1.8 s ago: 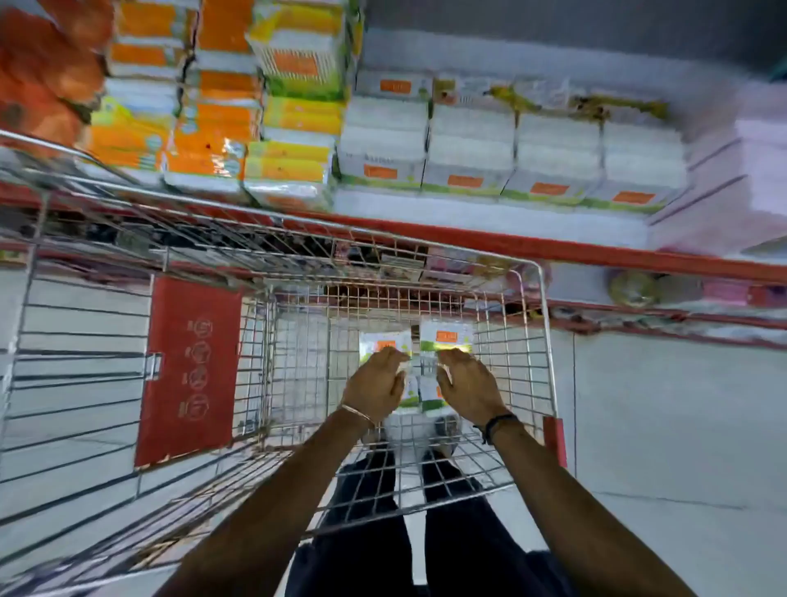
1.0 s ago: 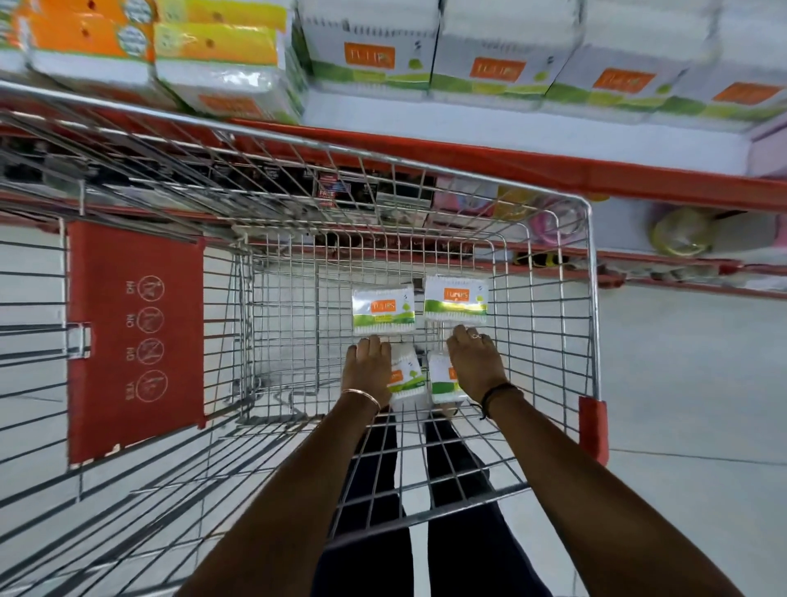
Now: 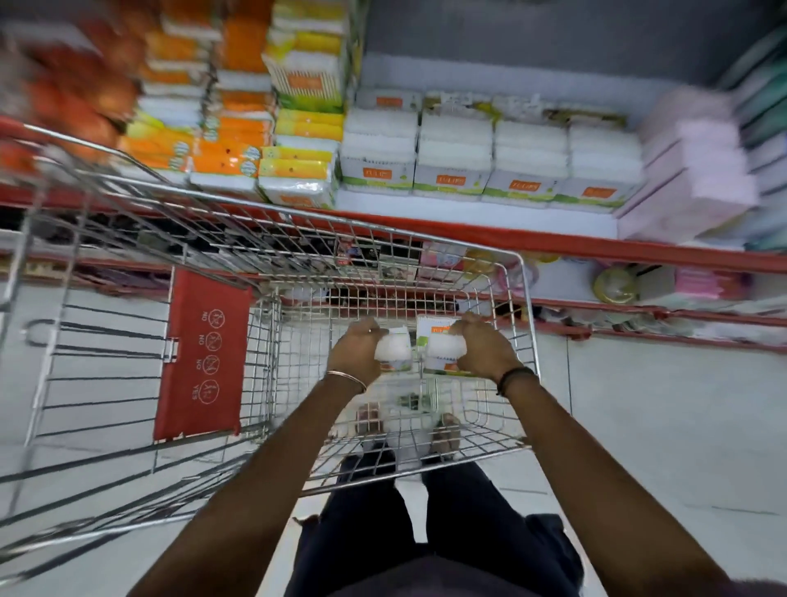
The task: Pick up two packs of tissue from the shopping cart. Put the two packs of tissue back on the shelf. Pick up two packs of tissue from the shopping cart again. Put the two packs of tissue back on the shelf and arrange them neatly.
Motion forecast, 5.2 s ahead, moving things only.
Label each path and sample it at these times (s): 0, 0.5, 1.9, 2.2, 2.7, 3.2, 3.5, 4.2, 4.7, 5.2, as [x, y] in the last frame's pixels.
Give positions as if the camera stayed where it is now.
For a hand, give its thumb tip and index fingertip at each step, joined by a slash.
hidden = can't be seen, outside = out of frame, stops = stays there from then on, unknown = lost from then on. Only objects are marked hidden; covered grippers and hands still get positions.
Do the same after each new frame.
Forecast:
white Tulips tissue pack: [389, 348] [394, 256] [372, 185] stops
white Tulips tissue pack: [448, 352] [463, 254] [448, 194] stops
white Tulips tissue pack: [384, 342] [384, 342] [384, 342] [384, 342] [389, 343] [391, 353] [394, 353] [457, 269] [563, 204] [536, 203]
white Tulips tissue pack: [438, 329] [438, 329] [438, 329] [438, 329] [434, 331] [432, 344] [436, 346] [516, 278] [617, 201] [596, 210]
left hand: [380, 363]/[384, 330] [374, 269]/[384, 221] [384, 221]/[398, 204] [392, 302]/[397, 283] [389, 362]/[382, 318] [383, 358]/[380, 332] [383, 358]/[388, 333] [438, 280]/[451, 241] [535, 219]/[561, 172] [511, 216]/[544, 179]
right hand: [460, 366]/[453, 329] [471, 266]/[467, 222] [437, 225]/[434, 204] [439, 301]/[436, 287] [433, 342]/[442, 309] [442, 345]/[437, 316] [453, 348]/[435, 323] [529, 286]/[519, 247] [632, 211]/[624, 169] [614, 223]/[590, 187]

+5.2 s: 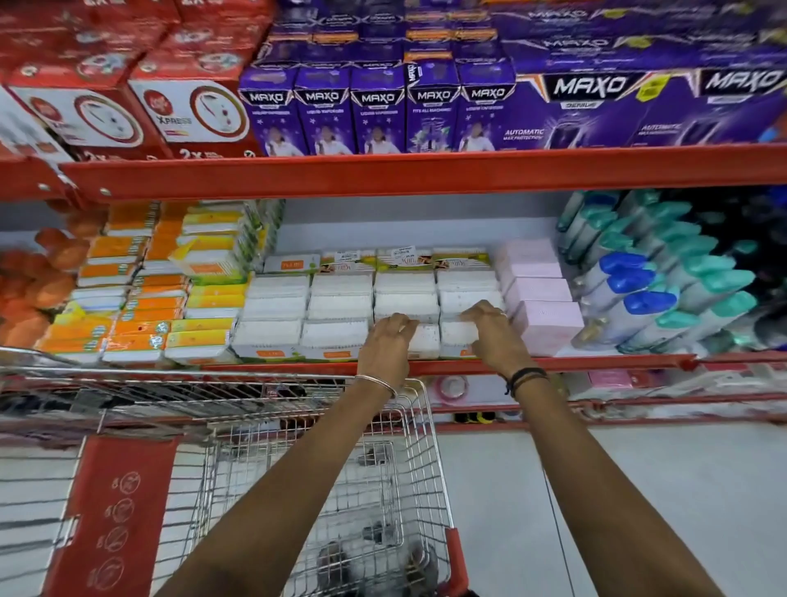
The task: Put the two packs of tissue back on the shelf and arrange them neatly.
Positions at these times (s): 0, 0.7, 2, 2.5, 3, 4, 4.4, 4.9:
left hand: [390, 354]/[414, 319] [401, 332]/[391, 356] [318, 344]/[326, 365] [265, 326]/[259, 351] [276, 330]/[263, 351] [297, 302]/[288, 276] [294, 301]/[290, 277] [379, 297]/[373, 269]
right hand: [484, 348]/[460, 318] [471, 334]/[483, 351] [387, 340]/[396, 350] [322, 336]/[335, 347] [331, 333]/[343, 344] [311, 303]/[332, 276] [315, 302]/[331, 277] [417, 287]/[433, 270]

